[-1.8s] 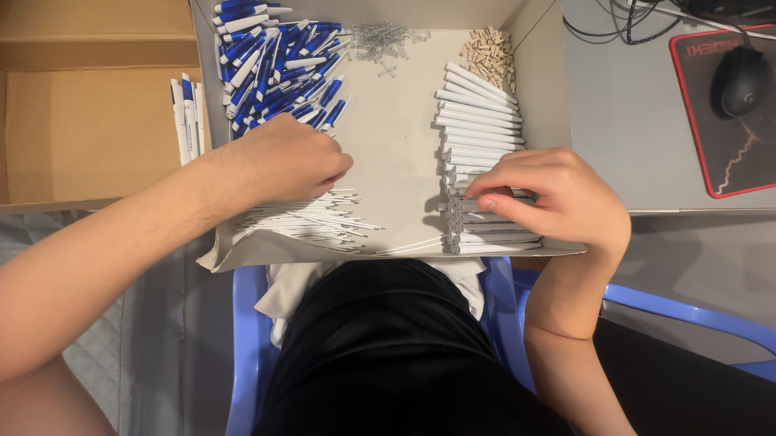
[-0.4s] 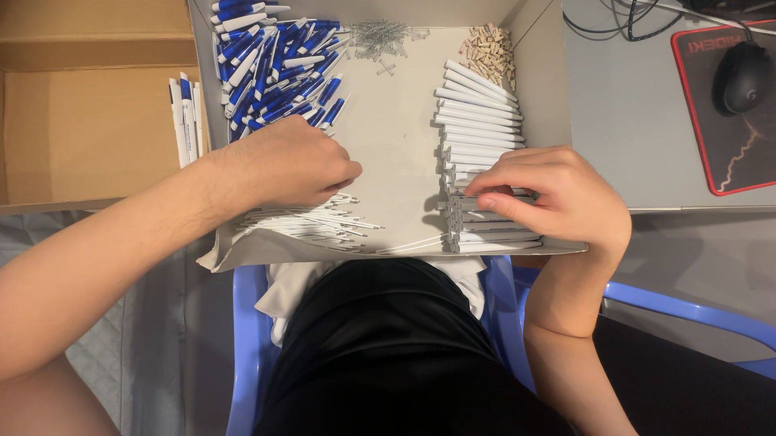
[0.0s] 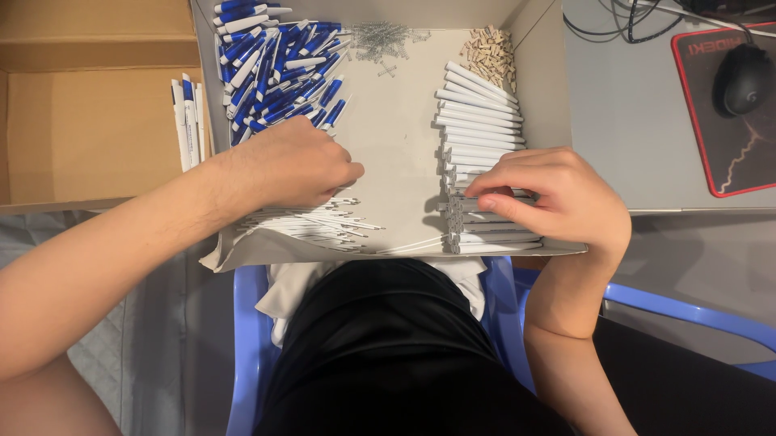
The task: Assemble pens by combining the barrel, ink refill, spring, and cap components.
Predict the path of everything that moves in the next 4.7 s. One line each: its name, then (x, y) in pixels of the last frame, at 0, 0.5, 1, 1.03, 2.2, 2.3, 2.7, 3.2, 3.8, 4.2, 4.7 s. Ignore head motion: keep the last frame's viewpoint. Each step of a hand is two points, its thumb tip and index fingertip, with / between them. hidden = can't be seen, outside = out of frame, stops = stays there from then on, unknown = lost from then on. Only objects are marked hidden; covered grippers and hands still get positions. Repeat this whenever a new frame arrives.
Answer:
thin white ink refill: hidden hidden hidden hidden (339, 171) (341, 163) (358, 129) (380, 152) (446, 191) (449, 196) (441, 199)
left hand: (327, 180)/(329, 181) (323, 176)/(326, 174) (321, 177)/(320, 172) (322, 177)/(320, 172) (323, 165)/(317, 162) (325, 162)/(318, 159) (341, 143)/(347, 145) (368, 119)/(366, 114) (426, 162)/(430, 161) (440, 171)/(438, 177) (422, 179)/(430, 180)
right hand: (480, 191)/(468, 198) (481, 192)/(468, 199) (481, 191)/(467, 199) (481, 192)/(467, 199) (481, 191)/(467, 200) (482, 192)/(468, 199) (481, 200)/(470, 195) (480, 201)/(470, 195) (477, 207)/(455, 171) (473, 221)/(445, 204) (471, 212)/(466, 208)

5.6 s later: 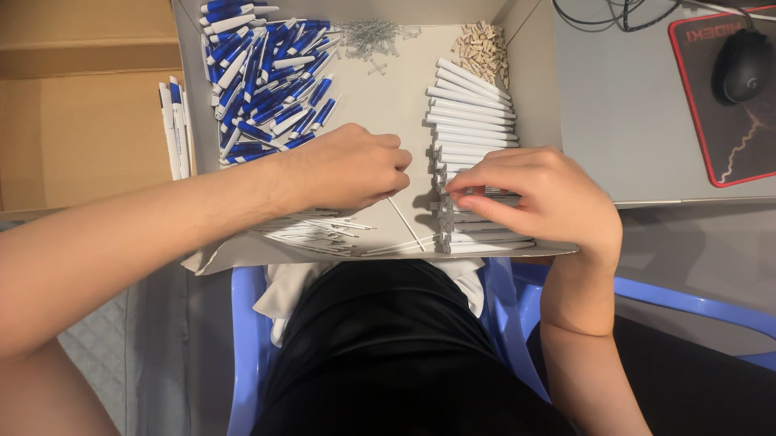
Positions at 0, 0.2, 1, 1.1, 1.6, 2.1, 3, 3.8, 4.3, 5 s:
thin white ink refill: (398, 211) (395, 208) (474, 177) (476, 176) (480, 178) (477, 185) (463, 189) (467, 172) (469, 170) (463, 175)
small metal spring: hidden hidden hidden hidden hidden hidden hidden hidden (394, 137) (414, 158)
left hand: (390, 185)/(377, 188) (386, 180)/(374, 183) (427, 157)/(429, 144) (428, 159)/(429, 145) (401, 131)/(419, 128) (340, 64)/(353, 54) (365, 69)/(364, 74) (379, 79)/(379, 86) (369, 131)/(368, 137) (397, 155)/(395, 160)
right hand: (462, 200)/(450, 193) (462, 200)/(452, 193) (473, 190)/(455, 190) (471, 196)/(456, 182) (483, 178)/(467, 185) (484, 183)/(459, 189) (476, 188)/(460, 190) (483, 178)/(459, 178) stops

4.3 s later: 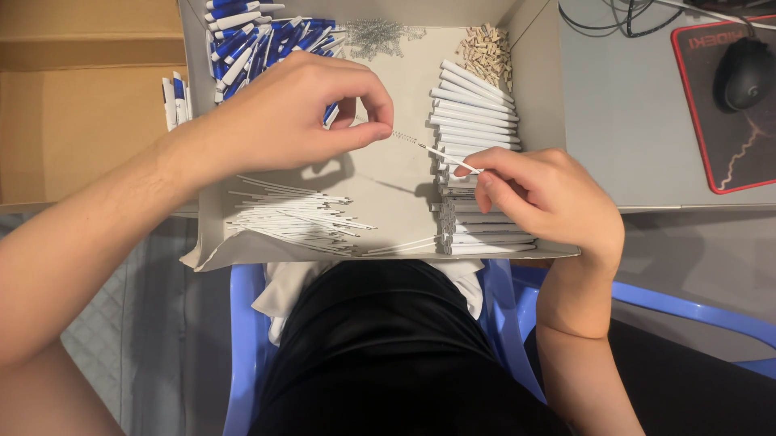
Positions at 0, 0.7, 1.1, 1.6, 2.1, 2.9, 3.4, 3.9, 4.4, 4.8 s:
thin white ink refill: (475, 171) (470, 176) (470, 178) (470, 179) (470, 181) (473, 186) (471, 189) (470, 189) (470, 186) (471, 182)
small metal spring: (404, 137) (422, 157) (424, 164) (433, 173) (432, 176) (430, 180) (428, 183) (427, 184) (426, 182) (432, 187)
white pen barrel: (477, 80) (477, 80) (477, 80) (477, 80) (477, 80) (477, 80) (477, 80) (482, 82) (458, 36) (373, 126)
left hand: (378, 130)/(378, 136) (406, 155)/(404, 159) (420, 168)/(422, 162) (430, 178)/(408, 176) (440, 178)/(410, 178) (419, 33)/(438, 29) (433, 59)/(440, 52) (436, 67)/(439, 63) (415, 7)/(384, 17) (373, 132)/(379, 130)
right hand: (487, 177)/(466, 174) (486, 181)/(463, 178) (483, 182)/(461, 181) (485, 182)/(462, 184) (486, 182)/(467, 189) (478, 189)/(466, 193) (478, 190)/(468, 191) (477, 190)/(468, 192) (476, 189)/(467, 189) (480, 179)/(460, 182)

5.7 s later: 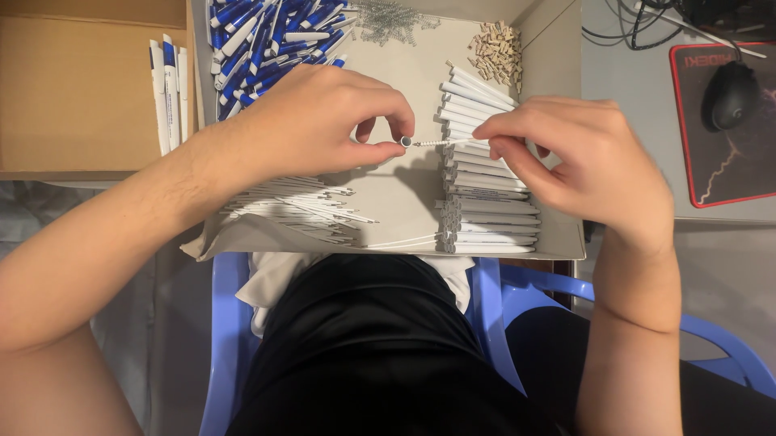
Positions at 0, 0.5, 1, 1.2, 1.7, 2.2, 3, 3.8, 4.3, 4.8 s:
thin white ink refill: (467, 142) (460, 139) (430, 144) (416, 143) hidden hidden hidden hidden hidden hidden
white pen barrel: (405, 143) (406, 146) (404, 147) (405, 146) (400, 142) (401, 139) (406, 140) (406, 145) (400, 152) (394, 158)
right hand: (496, 132)/(484, 138) (485, 128)/(470, 134) (459, 127)/(446, 133) (439, 131)/(421, 133) (465, 54)/(462, 54) (449, 57)/(458, 63) (457, 81)/(454, 74) (426, 143)/(413, 143) (421, 145)/(407, 146) (404, 142)/(397, 140)

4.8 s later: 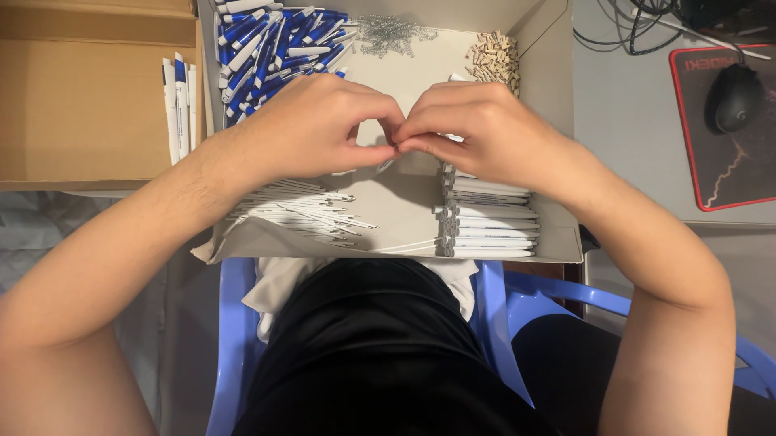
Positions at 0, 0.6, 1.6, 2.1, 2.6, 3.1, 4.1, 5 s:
white pen barrel: (390, 157) (388, 159) (387, 162) (385, 165) (386, 167) (388, 171) hidden (439, 143)
blue and white pen cap: hidden (315, 130) (321, 119) (375, 137) (389, 146) hidden hidden (379, 139)
left hand: (392, 151)/(394, 144) (299, 113)/(304, 122) (311, 123)/(305, 117) (320, 116)/(361, 120) (377, 130)/(389, 145) (339, 148)/(379, 143) (389, 176)/(400, 187) (383, 161)/(404, 127)
right hand: (404, 145)/(397, 143) (399, 158)/(385, 139) (400, 160)/(380, 151) (398, 166)/(383, 153) (394, 172)/(388, 163) (397, 174)/(384, 166) (402, 175)/(393, 169) (435, 139)/(416, 144)

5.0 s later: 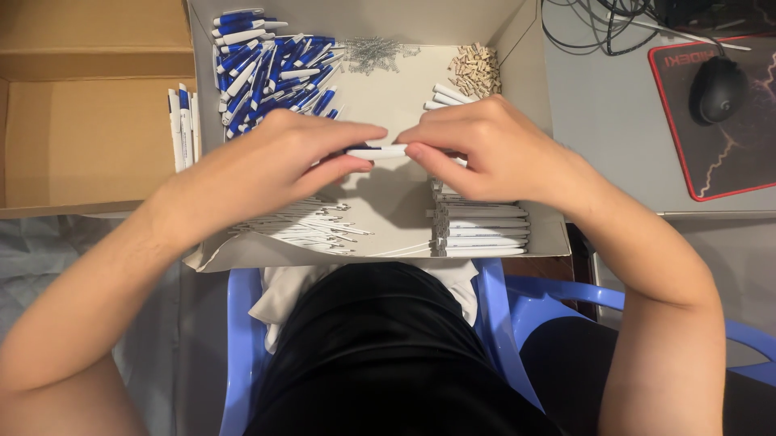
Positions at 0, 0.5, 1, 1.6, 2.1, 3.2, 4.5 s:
white pen barrel: (418, 151) (432, 166) (440, 158) (423, 156) (417, 149) (414, 163) (423, 162)
blue and white pen cap: (361, 151) (370, 165) (380, 160) (359, 155) (361, 157) (346, 168) (352, 172)
left hand: (365, 171)/(385, 139) (376, 172)/(394, 192) (395, 166)/(395, 167) (366, 165)/(370, 174) (348, 161)/(396, 133) (332, 179)/(342, 161) (343, 183)/(349, 172)
right hand: (413, 148)/(398, 153) (433, 168)/(414, 168) (424, 167)/(417, 149) (458, 159)/(446, 155) (459, 149)/(444, 144) (456, 166)/(444, 157) (460, 163)/(458, 163)

